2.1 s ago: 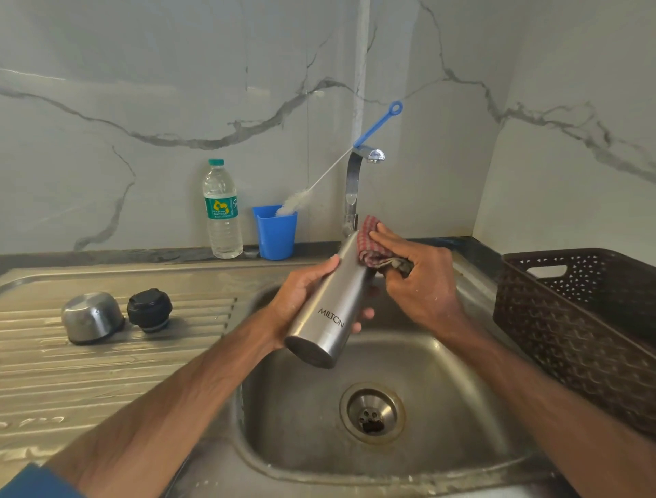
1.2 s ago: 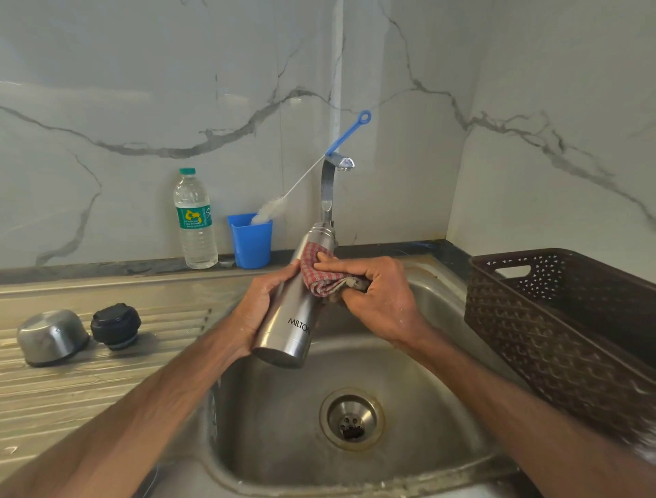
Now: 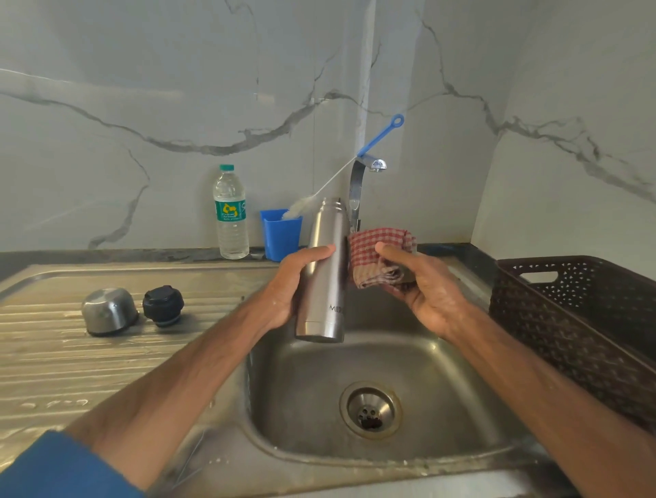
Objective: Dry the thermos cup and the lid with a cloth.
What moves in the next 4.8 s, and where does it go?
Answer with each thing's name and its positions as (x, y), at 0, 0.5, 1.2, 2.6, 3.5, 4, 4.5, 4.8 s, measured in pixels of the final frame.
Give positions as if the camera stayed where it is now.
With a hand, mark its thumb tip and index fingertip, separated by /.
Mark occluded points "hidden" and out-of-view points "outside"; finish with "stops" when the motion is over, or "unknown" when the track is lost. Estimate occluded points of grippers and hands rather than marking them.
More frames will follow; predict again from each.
steel thermos flask: (324, 272) (297, 242) (207, 249) stops
red checked cloth: (379, 257) (349, 293) (273, 283) (274, 296) (318, 298) (378, 298) (366, 302) (353, 300)
black thermos stopper lid: (163, 305) (163, 305) (163, 305) (163, 305) (201, 355) (337, 303) (330, 297) (321, 300)
left hand: (338, 254)/(339, 263) (317, 236)/(307, 224) (231, 244)/(210, 222) (192, 336)/(180, 277) (206, 378)/(226, 340) (357, 330)/(342, 289) (337, 318)/(327, 297) (332, 312)/(325, 308)
right hand: (378, 252)/(379, 251) (344, 281)/(349, 273) (263, 271)/(271, 266) (262, 282)/(269, 275) (307, 286)/(315, 278) (369, 295)/(374, 288) (353, 296)/(354, 279) (348, 317)/(337, 276)

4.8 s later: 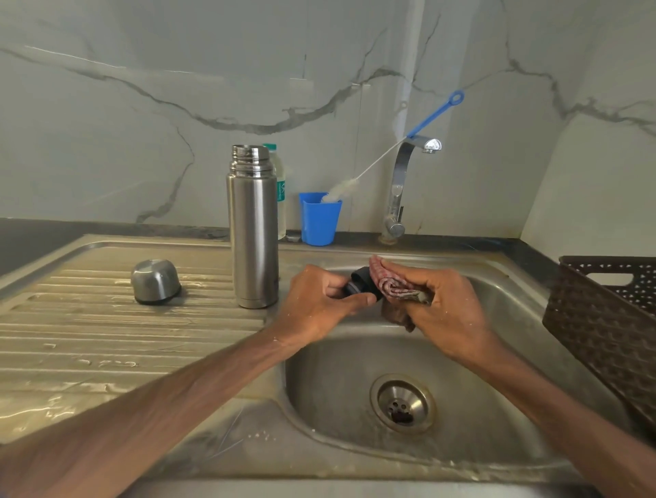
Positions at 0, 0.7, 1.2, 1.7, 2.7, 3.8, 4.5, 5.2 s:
red checked cloth: (397, 287) (385, 289) (408, 294) (397, 294) (380, 302) (389, 312) (400, 314) (385, 320)
black thermos stopper lid: (362, 284) (354, 292) (387, 289) (369, 261) (347, 289) (360, 283) (383, 287) (355, 286)
left hand: (372, 299)/(365, 294) (368, 298)/(362, 286) (379, 294)/(380, 263) (368, 276)/(354, 238) (369, 294)/(355, 296) (356, 283)/(360, 274) (371, 296)/(373, 272) (366, 297)/(356, 272)
right hand: (389, 305)/(381, 261) (392, 307)/(370, 262) (407, 302)/(387, 272) (401, 297)/(394, 291) (390, 317)/(366, 283) (392, 316)/(384, 305) (403, 311)/(395, 303) (384, 316)/(378, 311)

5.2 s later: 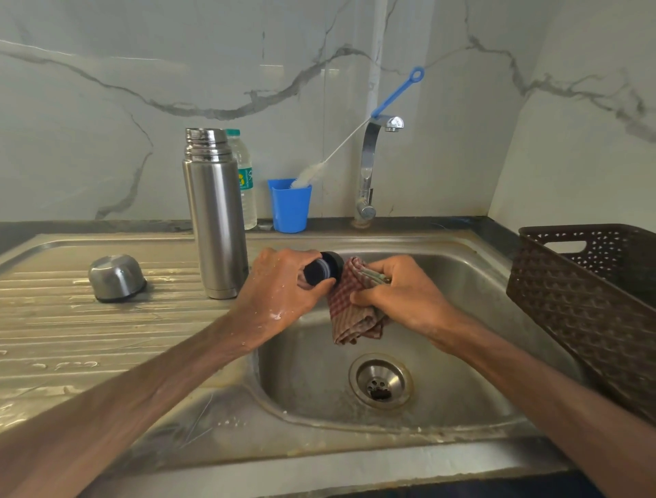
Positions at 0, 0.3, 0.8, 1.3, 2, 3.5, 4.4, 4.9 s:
red checked cloth: (356, 301) (369, 300) (367, 302) (362, 294) (364, 298) (352, 296) (290, 269) (286, 276)
black thermos stopper lid: (324, 269) (341, 285) (334, 289) (332, 293) (334, 276) (320, 285) (210, 300) (162, 258)
left hand: (336, 279)/(325, 255) (347, 294)/(340, 272) (342, 295)/(338, 280) (335, 298)/(340, 270) (334, 282)/(334, 263) (332, 308)/(329, 280) (221, 319)/(215, 280) (180, 267)/(169, 243)
right hand: (355, 297)/(349, 292) (370, 295)/(360, 293) (370, 301)/(352, 294) (365, 301)/(342, 277) (364, 295)/(353, 284) (351, 292)/(343, 278) (297, 258)/(293, 253) (288, 263)/(289, 246)

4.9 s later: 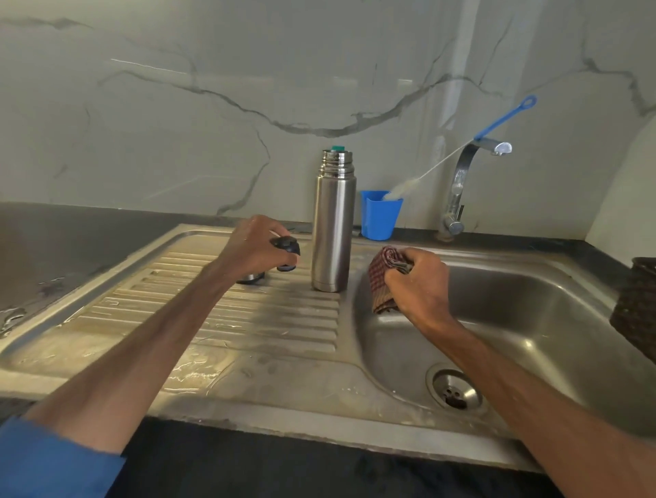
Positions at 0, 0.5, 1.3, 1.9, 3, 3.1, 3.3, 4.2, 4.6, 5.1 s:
red checked cloth: (385, 278) (389, 284) (385, 288) (383, 288) (383, 289) (383, 288) (382, 289) (378, 287) (382, 275) (455, 267)
black thermos stopper lid: (286, 253) (288, 258) (289, 261) (286, 257) (291, 262) (291, 262) (288, 263) stops
steel thermos cup: (251, 274) (251, 274) (251, 274) (251, 274) (251, 274) (251, 274) (251, 274) (253, 242) (302, 223) (433, 238)
left hand: (300, 261)/(291, 240) (293, 270)/(288, 256) (301, 277)/(292, 256) (296, 276)/(284, 240) (305, 273)/(286, 253) (303, 272)/(282, 251) (302, 262)/(283, 244) (267, 252)/(248, 225) (325, 236)/(303, 200) (450, 252)/(433, 227)
right hand: (389, 267)/(389, 252) (393, 274)/(393, 255) (387, 278)/(392, 256) (387, 278)/(390, 258) (386, 279)/(387, 259) (386, 278)/(388, 258) (386, 278)/(390, 257) (378, 281)/(379, 264) (381, 267)/(386, 251) (457, 251)/(451, 254)

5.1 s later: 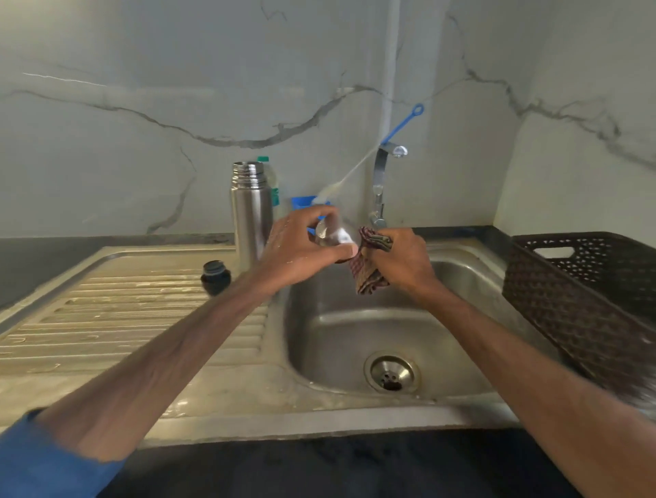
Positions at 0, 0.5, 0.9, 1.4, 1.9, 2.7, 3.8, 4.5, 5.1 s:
red checked cloth: (369, 261) (402, 276) (391, 265) (383, 259) (372, 264) (381, 260) (381, 270) (374, 276) (376, 269)
steel thermos cup: (336, 236) (364, 273) (357, 273) (355, 266) (343, 267) (349, 261) (351, 260) (338, 253) (349, 265)
left hand: (355, 248)/(340, 226) (376, 290)/(356, 257) (371, 293)/(351, 259) (375, 286)/(356, 255) (367, 288)/(357, 256) (367, 284)/(358, 249) (362, 281)/(351, 248) (352, 268)/(342, 241) (360, 288)/(352, 249)
right hand: (369, 246)/(365, 249) (405, 267)/(404, 274) (387, 255)/(394, 247) (381, 273)/(374, 242) (386, 280)/(363, 241) (387, 271)/(372, 235) (378, 270)/(368, 265) (372, 272)/(359, 263) (377, 273)/(362, 263)

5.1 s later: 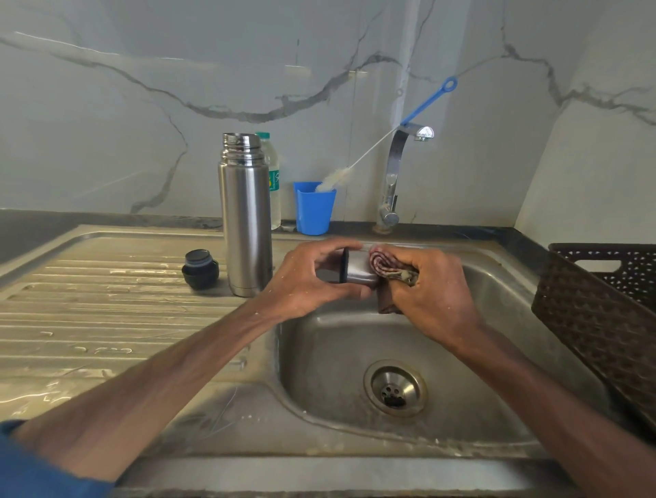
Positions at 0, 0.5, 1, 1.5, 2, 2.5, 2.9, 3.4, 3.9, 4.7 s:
red checked cloth: (390, 273) (378, 270) (379, 268) (400, 266) (392, 289) (392, 286) (395, 297) (395, 287) (395, 299) (414, 287)
steel thermos cup: (358, 267) (348, 263) (351, 264) (369, 263) (385, 252) (377, 242) (382, 265) (377, 243) (355, 260) (364, 275)
left hand: (368, 295)/(360, 246) (362, 291)/(352, 247) (362, 289)/(359, 272) (360, 276)/(364, 266) (366, 259)/(377, 245) (372, 269)/(375, 259) (380, 264)/(383, 286) (369, 264)/(356, 274) (355, 279)/(348, 288) (355, 290)/(356, 292)
right hand: (390, 278)/(373, 265) (389, 285)/(370, 241) (392, 282)/(369, 238) (411, 275)/(377, 238) (407, 287)/(395, 273) (409, 277)/(389, 272) (412, 286)/(397, 281) (413, 283)/(394, 272) (406, 285)/(401, 284) (423, 274)/(409, 264)

